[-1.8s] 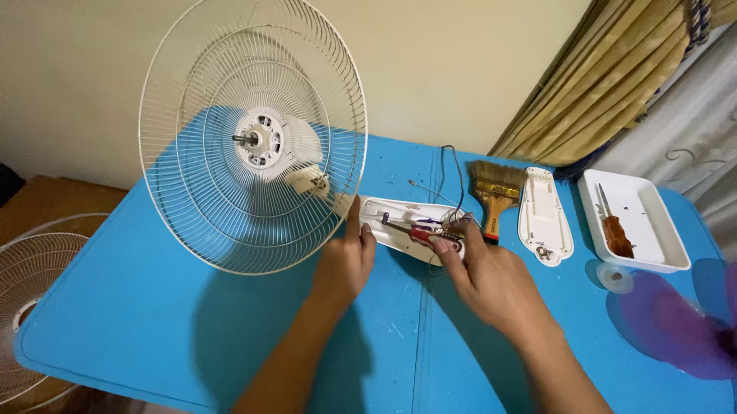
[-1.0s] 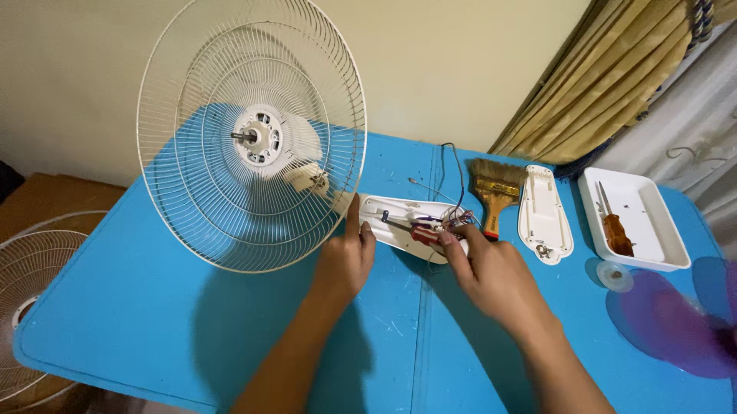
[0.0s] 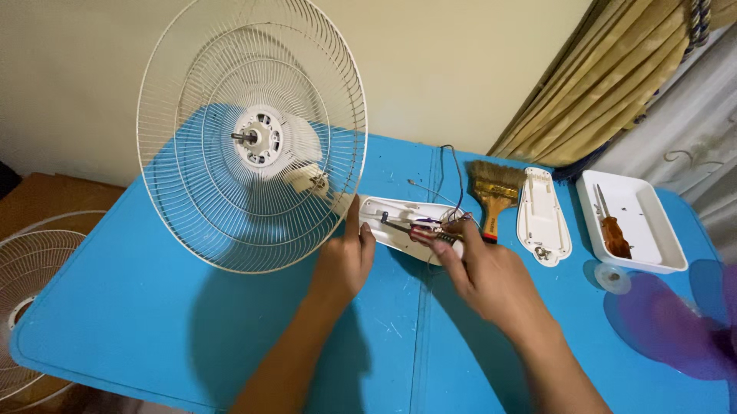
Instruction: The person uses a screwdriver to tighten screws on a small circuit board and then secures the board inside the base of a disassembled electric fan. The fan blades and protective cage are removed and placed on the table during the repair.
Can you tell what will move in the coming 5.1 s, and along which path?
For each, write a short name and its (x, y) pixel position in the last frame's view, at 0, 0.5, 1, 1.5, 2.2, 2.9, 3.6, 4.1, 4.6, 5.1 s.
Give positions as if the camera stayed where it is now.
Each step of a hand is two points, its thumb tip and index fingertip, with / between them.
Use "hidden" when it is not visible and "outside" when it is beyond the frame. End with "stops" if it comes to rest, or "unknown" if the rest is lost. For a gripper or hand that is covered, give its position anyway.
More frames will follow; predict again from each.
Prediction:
stars-and-stripes handled screwdriver: (421, 233) (424, 233) (424, 234) (425, 235) (424, 235) (425, 242) (465, 326) (488, 282) (435, 232) (433, 231)
right hand: (440, 249)/(461, 235) (440, 251)/(460, 215) (436, 250)/(457, 213) (439, 258)/(459, 216) (448, 244)/(468, 247) (441, 263)/(454, 226) (439, 319)/(470, 310) (485, 306)/(493, 290) (454, 245)/(458, 232) (448, 244)/(450, 227)

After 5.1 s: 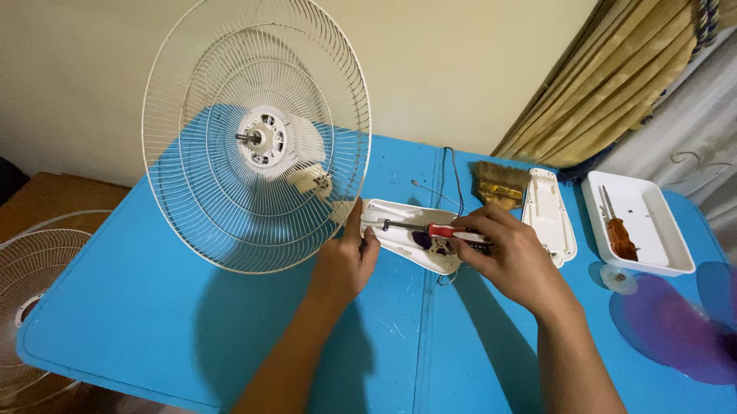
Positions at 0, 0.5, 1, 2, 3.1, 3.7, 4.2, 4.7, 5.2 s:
right hand: (454, 243)/(456, 226) (458, 242)/(459, 224) (449, 250)/(450, 226) (459, 239)/(471, 220) (462, 245)/(466, 223) (445, 239)/(457, 215) (448, 240)/(461, 219) (454, 237)/(471, 210) (446, 248)/(451, 222)

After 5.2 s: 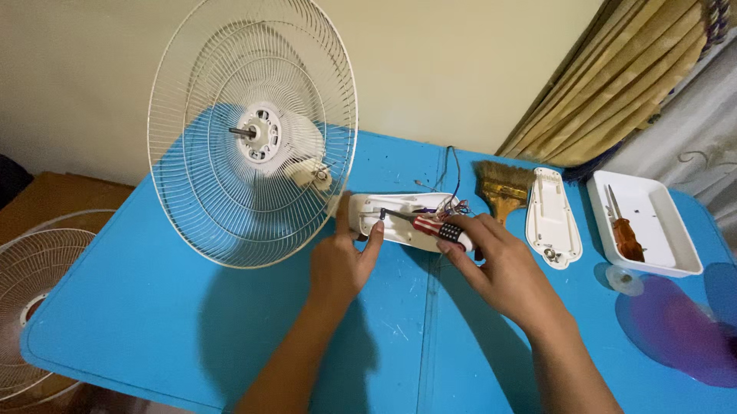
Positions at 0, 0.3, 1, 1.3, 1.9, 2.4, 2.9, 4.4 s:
stars-and-stripes handled screwdriver: (427, 225) (426, 221) (427, 228) (429, 228) (442, 229) (439, 228) (439, 227) (428, 234)
right hand: (445, 247)/(450, 220) (443, 246)/(443, 216) (438, 238)/(472, 231) (442, 236)/(461, 226) (469, 223)/(470, 219) (462, 226)/(464, 218) (460, 226)/(464, 218) (447, 243)/(469, 246)

